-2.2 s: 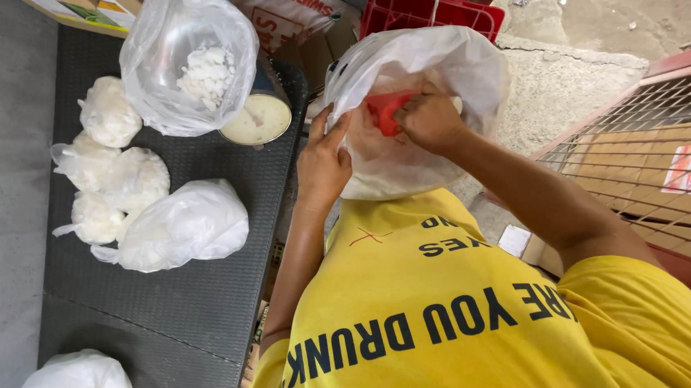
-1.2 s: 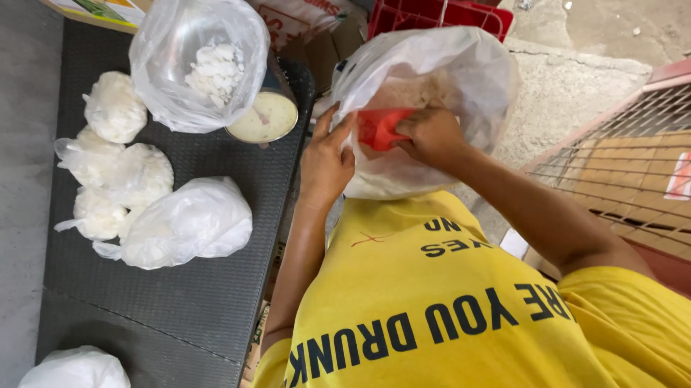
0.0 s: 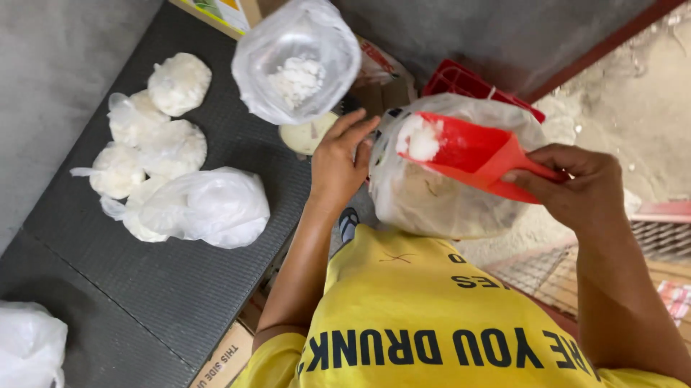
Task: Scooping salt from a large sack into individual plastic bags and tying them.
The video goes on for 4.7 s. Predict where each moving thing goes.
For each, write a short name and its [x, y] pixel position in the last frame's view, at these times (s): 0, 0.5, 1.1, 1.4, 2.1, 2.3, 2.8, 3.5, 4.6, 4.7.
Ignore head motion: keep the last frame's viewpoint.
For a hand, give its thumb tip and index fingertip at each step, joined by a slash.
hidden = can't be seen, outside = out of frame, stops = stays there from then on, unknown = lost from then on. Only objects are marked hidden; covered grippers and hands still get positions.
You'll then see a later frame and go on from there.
red plastic scoop: [477, 156] [334, 23] [310, 32] [301, 36] [286, 35] [296, 31] [324, 33] [489, 147] [431, 124] [430, 124]
large plastic-lined salt sack: [453, 170] [453, 170] [453, 170] [453, 170] [453, 170] [453, 170] [453, 170] [452, 146] stops
open clear plastic bag of salt: [296, 63] [284, 43] [295, 54] [296, 53] [293, 57] [293, 54] [288, 53] [282, 51] stops
left hand: [367, 146]/[378, 123] [298, 106]/[306, 88] [299, 117]/[307, 98] [298, 119]/[307, 97] [305, 116]/[309, 97] [308, 117]/[309, 96] [312, 123]/[307, 92] [400, 128]/[393, 97] [404, 110]/[396, 100] [404, 110]/[396, 102]
right hand: [512, 173]/[525, 161] [354, 28]/[371, 6] [325, 38]/[325, 22] [326, 31]/[328, 30] [312, 38]/[314, 31] [319, 37]/[325, 29] [353, 47]/[364, 33] [515, 158]/[531, 151] [434, 134]/[441, 129] [434, 138]/[439, 133]

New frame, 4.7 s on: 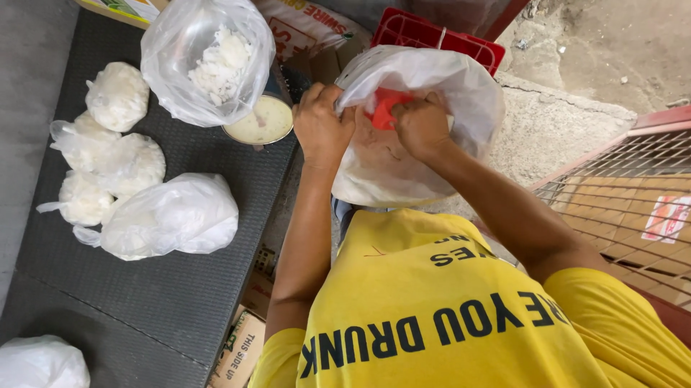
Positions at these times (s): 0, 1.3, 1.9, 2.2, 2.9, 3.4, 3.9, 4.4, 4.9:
red plastic scoop: [387, 109] [411, 139] [192, 70] [181, 63] [163, 67] [177, 55] [234, 47] [402, 126] [378, 131]
large plastic-lined salt sack: [417, 126] [397, 146] [387, 134] [387, 134] [387, 134] [387, 134] [387, 134] [387, 134] [398, 113]
open clear plastic bag of salt: [207, 60] [207, 60] [207, 79] [216, 79] [194, 79] [190, 75] [185, 67] stops
left hand: [352, 105]/[341, 99] [317, 132]/[310, 118] [212, 123]/[178, 102] [212, 123]/[178, 106] [205, 126]/[170, 102] [206, 128]/[165, 102] [220, 141]/[162, 118] [325, 160]/[317, 138] [361, 167]/[346, 135]
right hand: [394, 122]/[398, 117] [450, 152]/[456, 141] [206, 80]/[210, 53] [196, 73]/[199, 53] [190, 64]/[197, 66] [213, 69]/[213, 54] [272, 57]/[283, 41] [428, 133]/[444, 125] [392, 171]/[389, 135]

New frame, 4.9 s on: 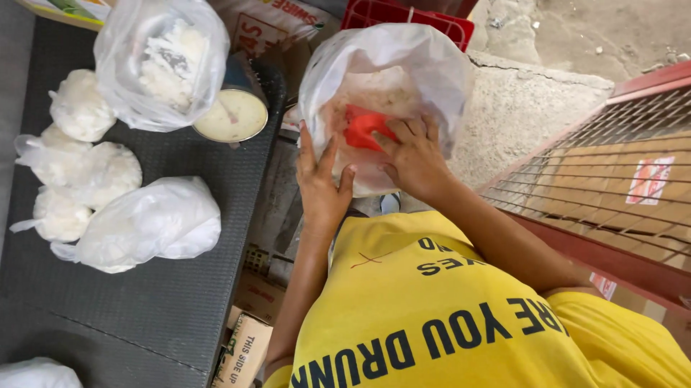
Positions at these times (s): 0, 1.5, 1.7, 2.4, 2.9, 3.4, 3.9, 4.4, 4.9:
red plastic scoop: [368, 128] [362, 137] [362, 137] [356, 145] [360, 147] [383, 157] [399, 142] [378, 152] [394, 154]
large plastic-lined salt sack: [385, 108] [395, 104] [399, 95] [371, 118] [377, 118] [385, 114] [387, 120] [381, 124] [385, 128]
left hand: [354, 166]/[337, 135] [331, 136]/[328, 129] [336, 127]/[333, 122] [321, 167]/[294, 137] [331, 187]/[307, 158] [329, 194]/[316, 154] [333, 203]/[324, 161] stops
right hand: [386, 167]/[379, 131] [455, 74]/[456, 74] [472, 74]/[474, 74] [362, 187]/[355, 149] [379, 167]/[365, 155] [393, 168]/[386, 144] [413, 145]/[409, 140] [401, 162]/[393, 158] [422, 166]/[424, 158]

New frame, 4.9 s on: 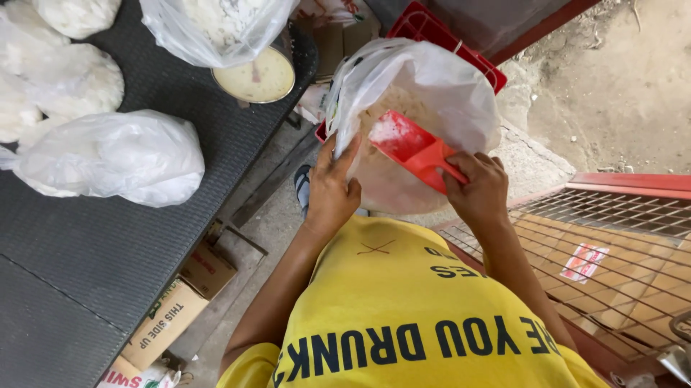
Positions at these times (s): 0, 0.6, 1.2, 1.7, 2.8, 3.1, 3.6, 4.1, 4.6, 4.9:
red plastic scoop: [417, 151] [406, 105] [244, 2] outside outside [327, 1] [441, 97] [445, 157] [412, 127] [420, 132]
large plastic-lined salt sack: [413, 124] [392, 141] [392, 141] [392, 141] [392, 141] [392, 141] [392, 141] [422, 120] [429, 113] [432, 117]
open clear plastic bag of salt: [219, 24] [219, 24] [197, 22] [213, 24] outside stops
left hand: [349, 180]/[356, 135] [305, 156]/[294, 122] [233, 100]/[186, 63] [235, 103]/[189, 73] [223, 100]/[183, 57] [234, 118]/[192, 71] [351, 166]/[344, 115] [385, 175]/[377, 130] [385, 182]/[364, 138] [379, 182]/[364, 139]
right hand: [445, 170]/[449, 162] [440, 133]/[448, 126] [265, 15]/[260, 11] [229, 3]/[236, 3] outside [349, 37]/[356, 32] [477, 129]/[486, 125] [469, 173]/[485, 161] [428, 134]/[436, 129] [436, 140]/[443, 130]

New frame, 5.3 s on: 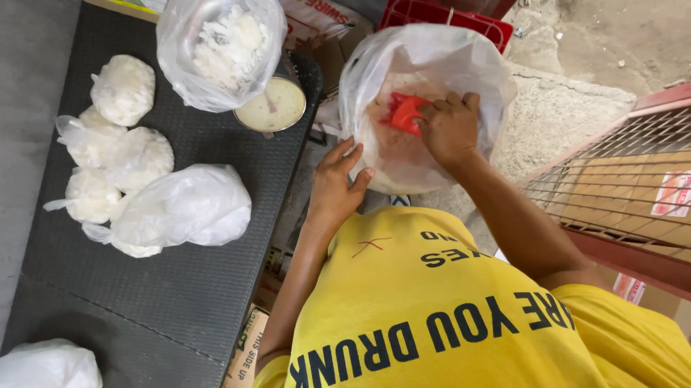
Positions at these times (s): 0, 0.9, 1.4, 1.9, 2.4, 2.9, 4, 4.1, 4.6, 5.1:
red plastic scoop: [406, 113] [429, 114] [412, 110] [430, 138] [317, 83] [175, 46] [168, 54] [186, 55] [186, 47] [214, 35]
large plastic-lined salt sack: [425, 109] [431, 112] [431, 116] [422, 121] [410, 129] stops
open clear plastic bag of salt: [221, 50] [221, 50] [221, 50] [221, 50] [221, 50] [204, 54] [196, 53] [195, 51] [189, 58] [203, 65]
left hand: [371, 172]/[360, 147] [374, 179]/[369, 147] [369, 180]/[364, 145] [372, 170]/[357, 133] [252, 144]/[200, 106] [214, 129]/[168, 104] [201, 129]/[160, 102] [201, 129]/[160, 102] [207, 128]/[159, 98] [208, 131]/[180, 104]
right hand: [419, 124]/[424, 114] [443, 125]/[444, 115] [429, 123]/[428, 109] [460, 152]/[470, 140] [361, 87]/[369, 71] [200, 52]/[192, 37] [190, 53]/[184, 41] [203, 49]/[206, 42] [204, 49]/[201, 35] [268, 46]/[257, 27]

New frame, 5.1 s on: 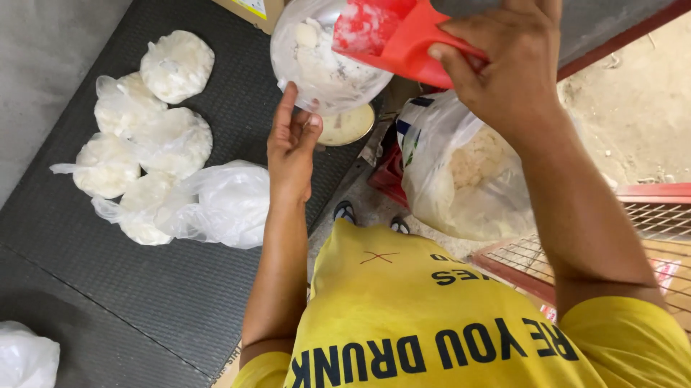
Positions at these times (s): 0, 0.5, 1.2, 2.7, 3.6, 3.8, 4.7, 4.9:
red plastic scoop: [402, 38] [629, 118] [509, 153] [476, 151] [491, 157] [509, 168] [469, 116] [409, 97]
large plastic-lined salt sack: [473, 169] [473, 169] [493, 144] [507, 148] [514, 148] [516, 148] [476, 193] [476, 193]
open clear plastic bag of salt: [327, 56] [329, 41] stops
left hand: [320, 122]/[295, 88] [452, 175]/[430, 124] [455, 188]/[448, 161] [460, 199]/[451, 164] [456, 201]/[447, 164] [455, 203]/[446, 165] [359, 159]/[332, 126] [329, 133]/[296, 102]
right hand: [452, 63]/[452, 43] [658, 146]/[665, 140] [513, 165]/[523, 159] [486, 172]/[494, 161] [498, 178]/[512, 178] [524, 196]/[538, 191] [506, 145]/[527, 145] [445, 114]/[462, 107]

